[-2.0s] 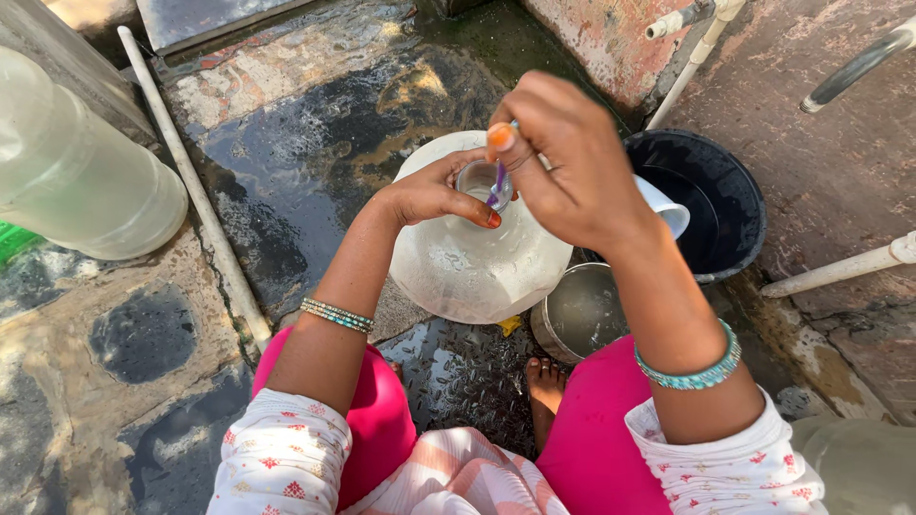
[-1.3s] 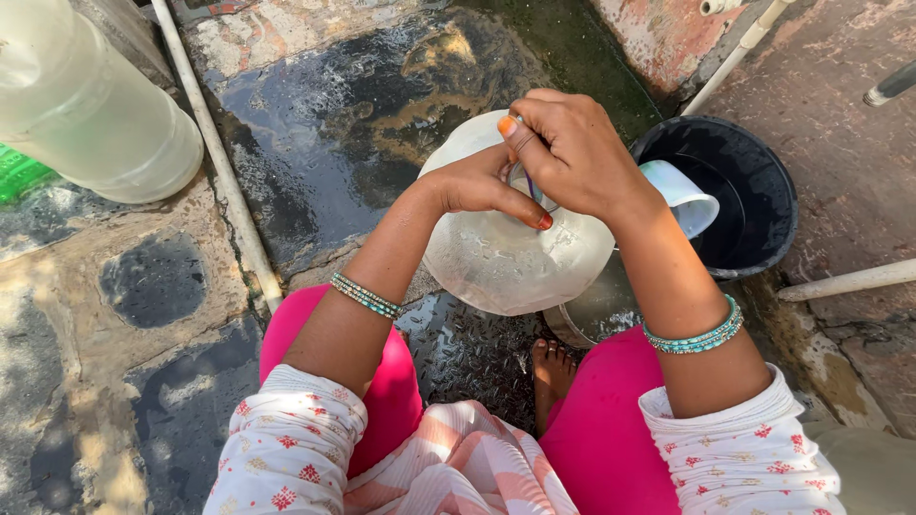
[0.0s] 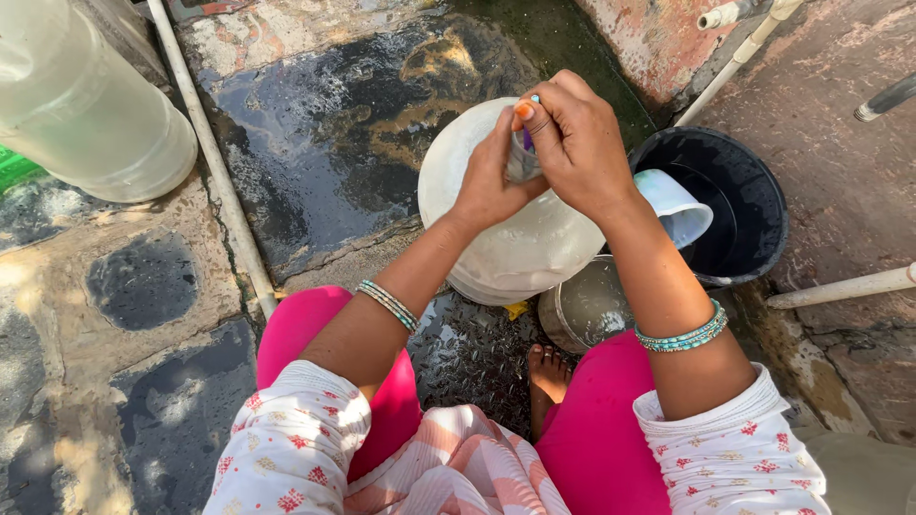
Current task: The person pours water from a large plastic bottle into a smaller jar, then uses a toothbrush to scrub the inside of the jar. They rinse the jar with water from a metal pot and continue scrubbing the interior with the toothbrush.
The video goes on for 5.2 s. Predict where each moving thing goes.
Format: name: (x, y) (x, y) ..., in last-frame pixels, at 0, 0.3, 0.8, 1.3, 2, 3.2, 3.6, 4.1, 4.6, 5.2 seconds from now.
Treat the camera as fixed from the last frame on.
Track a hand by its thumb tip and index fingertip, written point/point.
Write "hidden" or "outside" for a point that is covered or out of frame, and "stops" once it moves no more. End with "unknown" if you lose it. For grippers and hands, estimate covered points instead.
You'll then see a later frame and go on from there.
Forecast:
purple toothbrush: (528, 145) (521, 143) (555, 138) (528, 169) (553, 154) (535, 145) (524, 155) (527, 184) (528, 164) (523, 169)
left hand: (557, 178)/(532, 108) (549, 180)/(531, 90) (484, 146)/(469, 92) (529, 204)/(547, 150) (536, 197)/(562, 138) (561, 196)/(546, 116) (520, 206)/(541, 115) (497, 216)/(531, 158) (506, 212)/(546, 140) (505, 207)/(541, 136)
right hand: (522, 104)/(526, 118) (520, 101)/(521, 109) (563, 75)/(559, 106) (521, 111)/(531, 134) (564, 63)/(562, 102) (543, 89)/(547, 112) (538, 104)/(542, 112) (527, 164)/(524, 151) (545, 95)/(537, 122) (538, 104)/(534, 126)

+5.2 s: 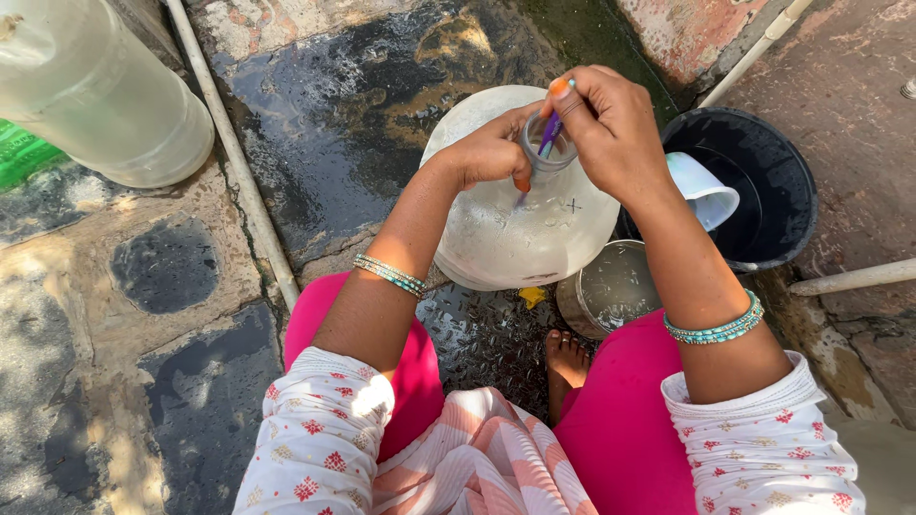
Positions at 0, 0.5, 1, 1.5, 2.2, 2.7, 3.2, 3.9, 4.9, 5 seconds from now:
purple toothbrush: (545, 146) (548, 140) (567, 135) (572, 121) (585, 90) (577, 96) (566, 102) (621, 86) (624, 83) (635, 82)
left hand: (525, 187)/(562, 114) (524, 182)/(563, 106) (528, 186)/(570, 112) (541, 85)/(575, 103) (541, 75)/(568, 129) (519, 91)/(553, 88) (535, 91)/(547, 104) (537, 88)/(574, 125) (530, 79)/(576, 119) (530, 79)/(575, 120)
right hand: (562, 77)/(557, 101) (559, 68)/(560, 82) (570, 58)/(576, 86) (591, 48)/(588, 74) (612, 36)/(605, 51) (611, 41)/(604, 47) (583, 39)/(583, 68) (684, 13)/(649, 70) (666, 17)/(646, 66) (680, 25)/(660, 73)

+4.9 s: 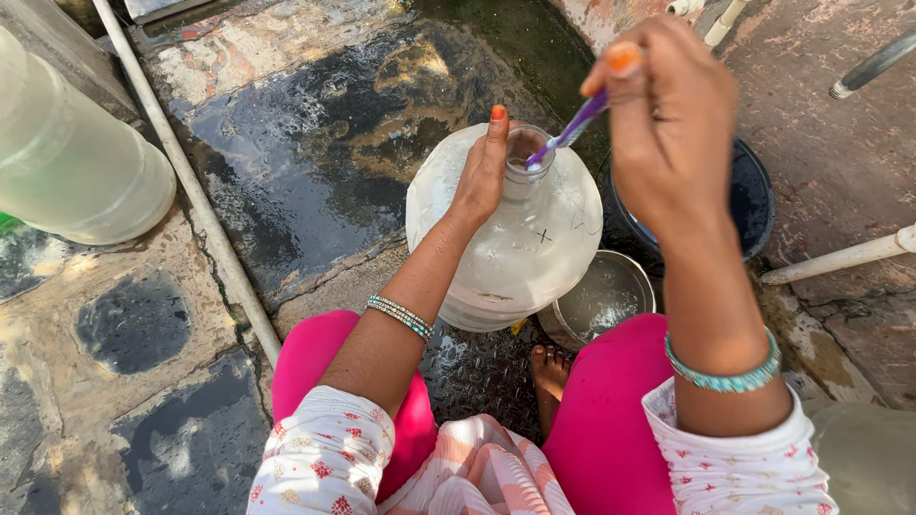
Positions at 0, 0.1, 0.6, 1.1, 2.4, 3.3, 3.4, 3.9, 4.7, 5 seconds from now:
large translucent plastic water jug: (505, 227) (504, 228) (510, 228) (504, 232) (495, 245) (489, 237) (488, 236) (491, 232) (497, 233) (498, 231)
purple toothbrush: (578, 122) (587, 122) (591, 118) (524, 150) (508, 172) (554, 120) (547, 125) (565, 117) (512, 161) (574, 117)
left hand: (493, 113)/(540, 145) (492, 112)/(539, 146) (504, 114)/(542, 144) (549, 191)/(527, 130) (511, 228)/(522, 155) (515, 217)/(514, 143) (513, 216)/(514, 148) (519, 203)/(517, 160) (518, 181)/(517, 146) (521, 181)/(514, 155)
right hand: (609, 64)/(597, 103) (621, 73)/(610, 110) (623, 70)/(606, 104) (531, 89)/(529, 120) (516, 102)/(516, 135) (591, 37)/(575, 79) (581, 52)/(567, 89) (614, 42)/(590, 88) (494, 87)/(510, 123) (618, 36)/(590, 84)

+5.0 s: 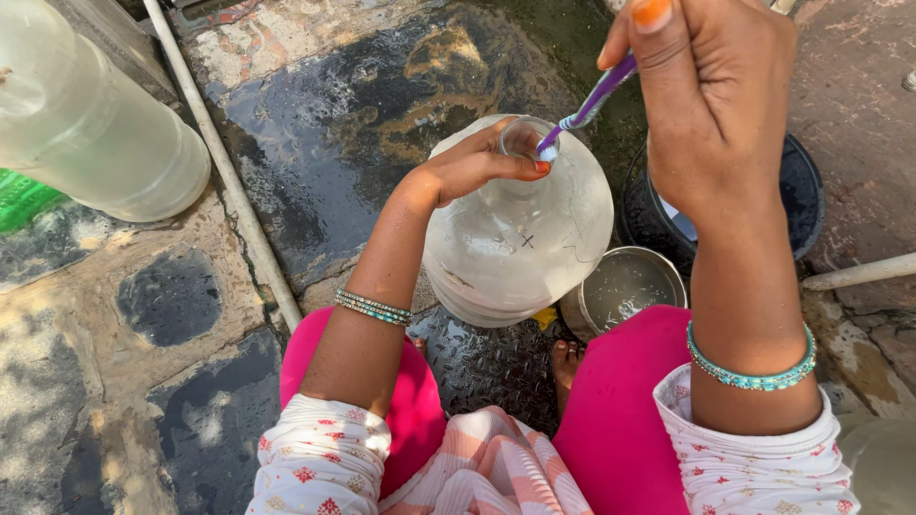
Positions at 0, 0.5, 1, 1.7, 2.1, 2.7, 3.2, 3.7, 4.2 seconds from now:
large translucent plastic water jug: (517, 222) (518, 220) (510, 227) (502, 224) (496, 217) (490, 215) (501, 216) (492, 208) (491, 211)
purple toothbrush: (594, 102) (570, 113) (542, 132) (517, 149) (512, 131) (538, 162) (541, 175) (537, 153) (587, 119)
left hand: (541, 171)/(535, 144) (537, 169)/(537, 135) (552, 173)/(515, 104) (528, 183)/(532, 113) (537, 175)/(522, 103) (554, 215)/(544, 141) (564, 222)/(554, 159) (568, 195)/(550, 127) (555, 189)/(548, 142)
right hand: (641, 14)/(613, 68) (589, 34)/(579, 79) (520, 81)/(542, 100) (497, 81)/(517, 100) (525, 50)/(523, 87) (551, 98)/(544, 129) (526, 133)/(537, 146) (553, 103)/(545, 128) (651, 36)/(618, 80)

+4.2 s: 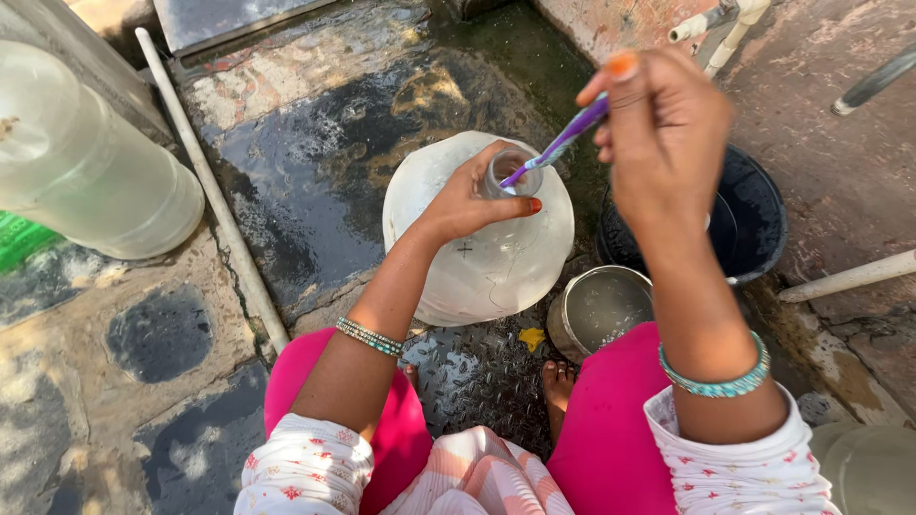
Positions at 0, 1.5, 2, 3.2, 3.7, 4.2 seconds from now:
purple toothbrush: (563, 142) (572, 141) (522, 187) (525, 180) (558, 149) (552, 149)
left hand: (538, 206)/(531, 163) (492, 135)/(524, 164) (502, 170)/(524, 149) (546, 215)/(546, 165) (536, 198)/(536, 168) (536, 207)/(536, 172)
right hand: (615, 68)/(589, 107) (606, 81)/(591, 117) (506, 147)/(516, 147) (524, 129)/(529, 149) (591, 98)/(582, 126) (575, 108)/(570, 138)

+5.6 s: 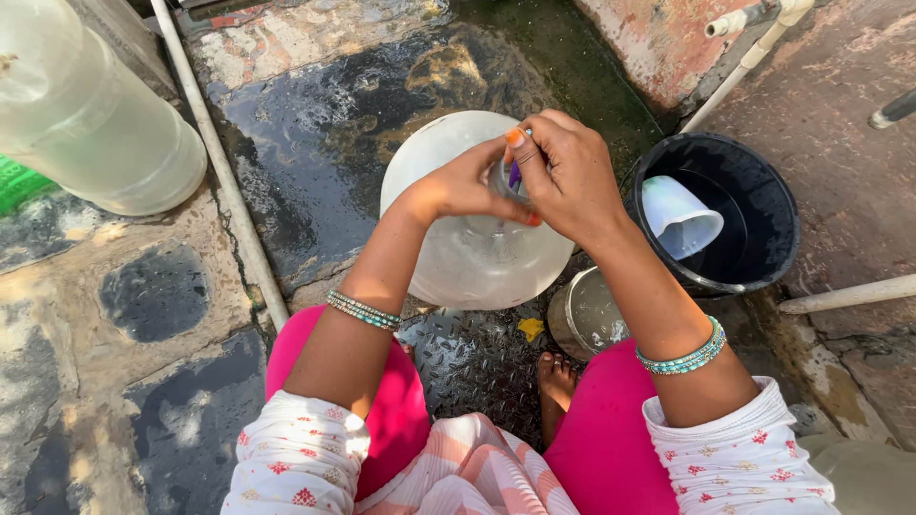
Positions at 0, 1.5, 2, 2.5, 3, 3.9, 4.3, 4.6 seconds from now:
purple toothbrush: (512, 180) (519, 159) (513, 172) (579, 144) (618, 139) (533, 174) (556, 155) (516, 181)
left hand: (527, 222)/(538, 156) (476, 116)/(526, 148) (495, 113)/(524, 156) (508, 119)/(542, 158) (508, 123)/(536, 159) (506, 124)/(528, 138) (510, 129)/(537, 165) (501, 130)/(528, 142)
right hand: (515, 136)/(521, 157) (547, 87)/(542, 122) (515, 108)/(525, 141) (641, 71)/(613, 115) (685, 70)/(645, 108) (544, 94)/(546, 125) (601, 95)/(586, 128) (506, 140)/(518, 144)

